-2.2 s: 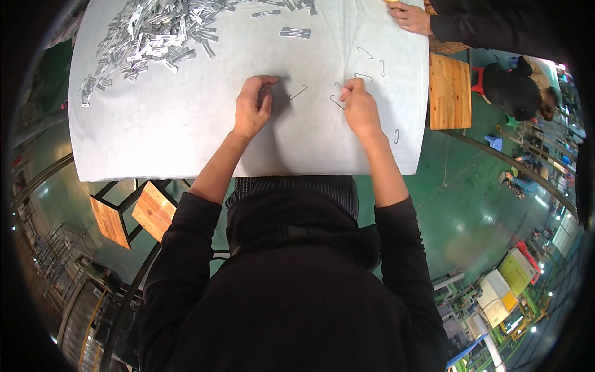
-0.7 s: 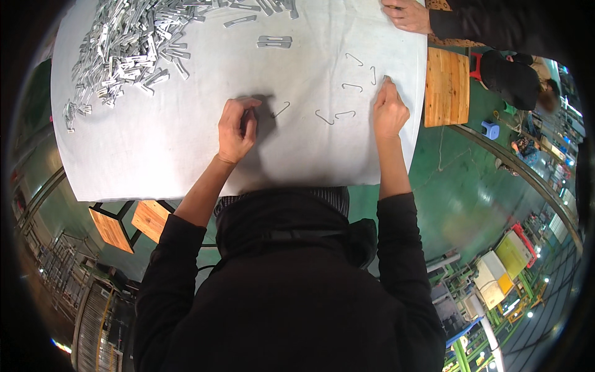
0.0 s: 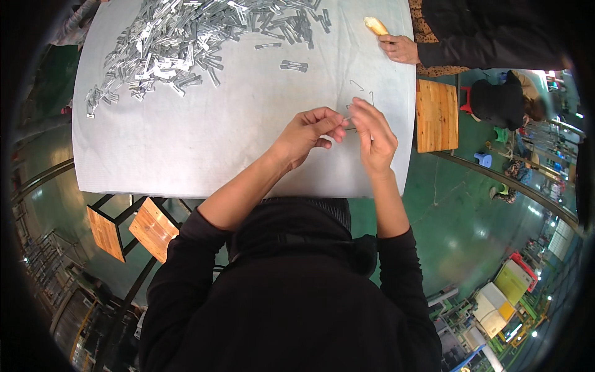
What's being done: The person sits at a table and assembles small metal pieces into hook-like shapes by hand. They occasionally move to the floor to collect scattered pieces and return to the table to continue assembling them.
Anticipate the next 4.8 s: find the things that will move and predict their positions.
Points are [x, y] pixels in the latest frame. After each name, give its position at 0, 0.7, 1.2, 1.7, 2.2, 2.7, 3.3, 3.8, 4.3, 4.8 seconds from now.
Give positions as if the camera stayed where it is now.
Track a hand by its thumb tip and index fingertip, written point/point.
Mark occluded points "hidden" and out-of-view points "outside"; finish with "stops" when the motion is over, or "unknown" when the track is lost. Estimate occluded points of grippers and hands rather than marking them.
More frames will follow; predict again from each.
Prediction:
bent wire hook: [350, 117] [386, 105] [382, 104] [383, 103] [383, 103] [373, 94] stops
left hand: [338, 114]/[344, 124] [273, 111]/[279, 103] [272, 116]/[279, 105] [273, 117]/[280, 108] [273, 117]/[279, 108] [274, 117]/[280, 110] [274, 117]/[281, 115] [268, 113]/[277, 112] [306, 120]/[311, 118] [318, 134]/[321, 131]
right hand: [358, 116]/[357, 107] [387, 114]/[389, 108] [382, 115]/[384, 106] [384, 116]/[386, 106] [381, 114]/[385, 104] [371, 106]/[375, 101] [364, 120]/[366, 119] [344, 133]/[347, 131] [331, 138]/[329, 143] [325, 144]/[324, 144]

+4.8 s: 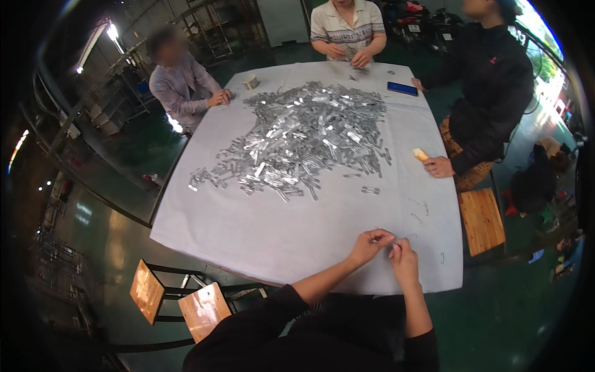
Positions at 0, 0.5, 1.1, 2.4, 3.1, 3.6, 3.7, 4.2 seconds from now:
bent wire hook: [373, 229] [372, 229] [374, 230] [388, 242] stops
bent wire hook: [395, 240] [433, 233] [431, 231] [418, 237] stops
bent wire hook: [414, 201] [414, 201] [414, 201] [414, 201] [414, 201] [412, 201] [408, 207] [399, 216]
slotted flat metal plate: [370, 192] [370, 192] [370, 192] [370, 192] [370, 192] [370, 192] [370, 192] [370, 208]
slotted flat metal plate: [371, 189] [371, 189] [371, 189] [371, 189] [371, 189] [371, 189] [371, 189] [372, 204]
left hand: [389, 238]/[391, 237] [364, 232]/[368, 226] [362, 237]/[368, 231] [362, 249]/[363, 236] [367, 253]/[376, 243] [376, 214]/[379, 203] [367, 198]/[367, 188] [364, 205]/[364, 202]
right hand: [395, 246]/[394, 247] [434, 238]/[435, 233] [432, 239]/[433, 233] [434, 240]/[433, 236] [423, 235]/[423, 234] [416, 202]/[418, 201] [412, 207]/[414, 206] [399, 218]/[398, 218]

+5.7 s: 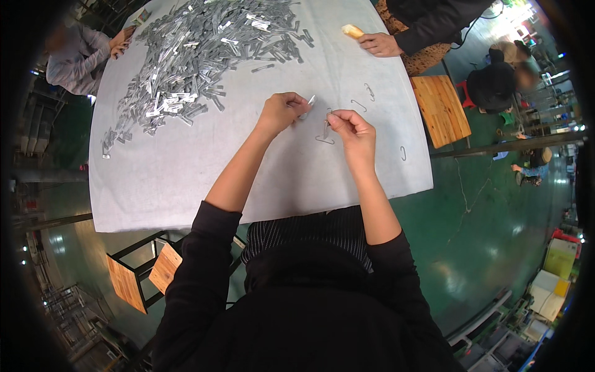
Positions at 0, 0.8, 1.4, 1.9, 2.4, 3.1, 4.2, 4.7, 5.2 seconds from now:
bent wire hook: [329, 115] [304, 90] [308, 99] [321, 114] [325, 95] [298, 103] [309, 93] [309, 105] [315, 115]
bent wire hook: [371, 95] [371, 95] hidden hidden hidden hidden [346, 73] [342, 53] [334, 56]
bent wire hook: [368, 89] [372, 90] [361, 87] [341, 94] [345, 75] [309, 74] [309, 74] [315, 83] [324, 94]
slotted flat metal plate: [326, 131] [304, 100] [307, 109] [319, 120] [324, 105] [297, 111] [309, 100] [306, 112] [317, 120]
slotted flat metal plate: [308, 105] [305, 79] [310, 89] [326, 102] [335, 88] [304, 94] [309, 83] [312, 94] [322, 104]
slotted flat metal plate: [263, 68] [263, 68] [263, 68] [263, 68] [263, 68] [309, 71] [306, 62] [319, 66] [332, 74]
left hand: [307, 107]/[305, 106] [301, 85]/[299, 83] [306, 96]/[305, 92] [321, 108]/[320, 105] [278, 77]/[278, 70] [311, 64]/[311, 64] [299, 56]/[297, 53] [315, 61]/[314, 57] [308, 68]/[303, 57]
right hand: [330, 116]/[330, 116] [373, 93]/[375, 90] [361, 92]/[362, 93] [344, 89]/[342, 90] [350, 76]/[354, 79] [313, 80]/[320, 76] [349, 81]/[351, 80] [344, 65]/[342, 63] [344, 60]/[345, 58]

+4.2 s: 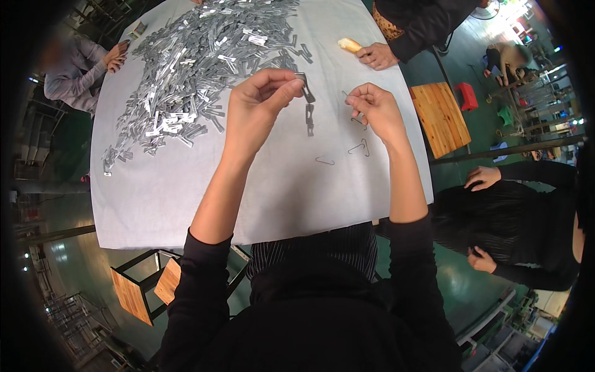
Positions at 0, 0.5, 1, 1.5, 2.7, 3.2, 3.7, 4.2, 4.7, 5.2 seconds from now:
bent wire hook: hidden hidden hidden hidden hidden [351, 121] [313, 84] [289, 79] [310, 53] [272, 86]
bent wire hook: [310, 125] [311, 137] [323, 145] [290, 138] [295, 160] [266, 156] [266, 160] [269, 194] [264, 186] [257, 189]
bent wire hook: [347, 95] [343, 84] [343, 87] [322, 80] [270, 102] [251, 102] [271, 116] [279, 134] [283, 124] [267, 130]
bent wire hook: [310, 104] [317, 114] [328, 126] [297, 121] [289, 147] [263, 142] [267, 146] [272, 177] [268, 165] [261, 167]
slotted flat metal plate: [311, 131] [307, 145] [320, 152] [288, 147] [298, 167] [266, 163] [266, 166] [267, 201] [263, 193] [255, 196]
slotted flat metal plate: [310, 113] [314, 126] [326, 136] [293, 131] [293, 154] [265, 149] [266, 153] [270, 186] [266, 176] [259, 180]
slotted flat metal plate: [306, 89] [320, 100] [330, 110] [299, 107] [280, 136] [255, 129] [260, 141] [263, 174] [258, 159] [250, 165]
slotted flat metal plate: hidden hidden hidden hidden [266, 81] [244, 80] [273, 91] [281, 102] [294, 93] [271, 108]
left hand: [299, 83]/[297, 79] [315, 92]/[314, 87] [308, 98]/[303, 85] [229, 120]/[222, 118] [261, 79]/[263, 69] [237, 82]/[237, 69] [265, 89]/[265, 76] [252, 89]/[251, 71] [230, 107]/[228, 105] [247, 42]/[250, 33]
right hand: [350, 101]/[352, 100] [345, 97]/[343, 92] [345, 91]/[346, 87] [319, 90]/[324, 84] [304, 112]/[309, 104] [355, 121]/[358, 119] [314, 90]/[310, 90] [296, 78]/[307, 71] [311, 73]/[318, 68] [278, 99]/[286, 87]

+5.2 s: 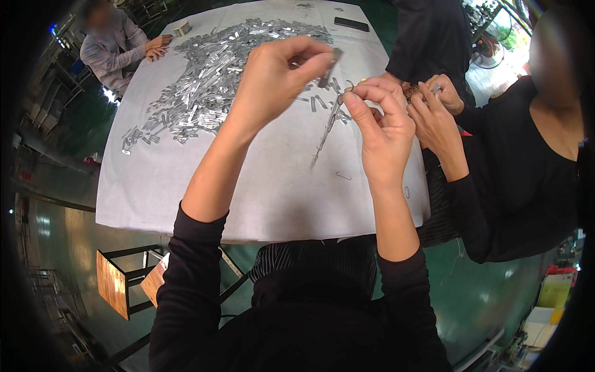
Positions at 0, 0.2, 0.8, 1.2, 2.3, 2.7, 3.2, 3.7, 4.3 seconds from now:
bent wire hook: [343, 176] [343, 176] [343, 176] [343, 176] [345, 190] [349, 191] [403, 104] outside hidden
bent wire hook: [347, 87] [344, 88] hidden hidden [384, 34] [414, 16] [430, 20] [437, 24] hidden
bent wire hook: [332, 118] [328, 123] [327, 119] [320, 111] [374, 66] [402, 47] [417, 47] [421, 51] hidden
slotted flat metal plate: [311, 166] [309, 166] [323, 172] [319, 161] hidden hidden hidden hidden hidden
slotted flat metal plate: [317, 153] [315, 154] [322, 158] [319, 148] [364, 107] [393, 80] [406, 77] [407, 80] hidden
slotted flat metal plate: [326, 131] [323, 136] [325, 134] [320, 124] [370, 81] [398, 60] [413, 58] [414, 63] hidden
slotted flat metal plate: [337, 104] [334, 108] [331, 103] [323, 94] [379, 50] [408, 31] [423, 33] [428, 37] hidden
slotted flat metal plate: [329, 68] [343, 75] hidden hidden [389, 15] [419, 2] [436, 3] [444, 9] [457, 21]
left hand: [323, 59]/[321, 54] [341, 64]/[340, 55] [336, 36]/[342, 30] [325, 29]/[332, 23] [389, 7]/[383, 3] outside outside [447, 0]/outside [308, 76]/[307, 71]
right hand: [344, 98]/[349, 93] [341, 98]/[347, 93] [378, 137]/[375, 134] [361, 185]/[362, 185] [341, 190]/[345, 190] [343, 193]/[347, 191] [472, 28]/[465, 30] outside outside

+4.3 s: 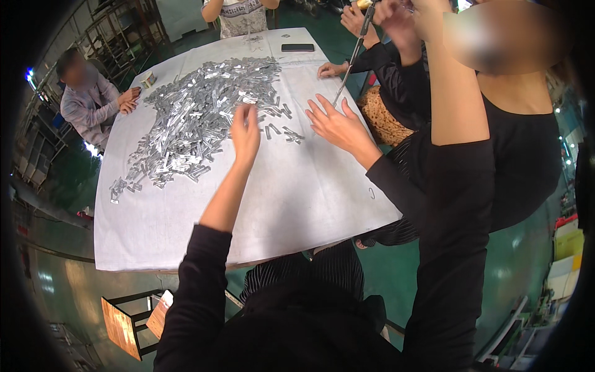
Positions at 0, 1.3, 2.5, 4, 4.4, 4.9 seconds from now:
left hand: [255, 109]/[254, 105] [241, 178]/[245, 172] [237, 177]/[239, 179] stops
right hand: outside [332, 217]/[333, 210] [312, 216]/[312, 213] [316, 210]/[315, 209] [318, 205]/[317, 207] [316, 210]/[317, 208]

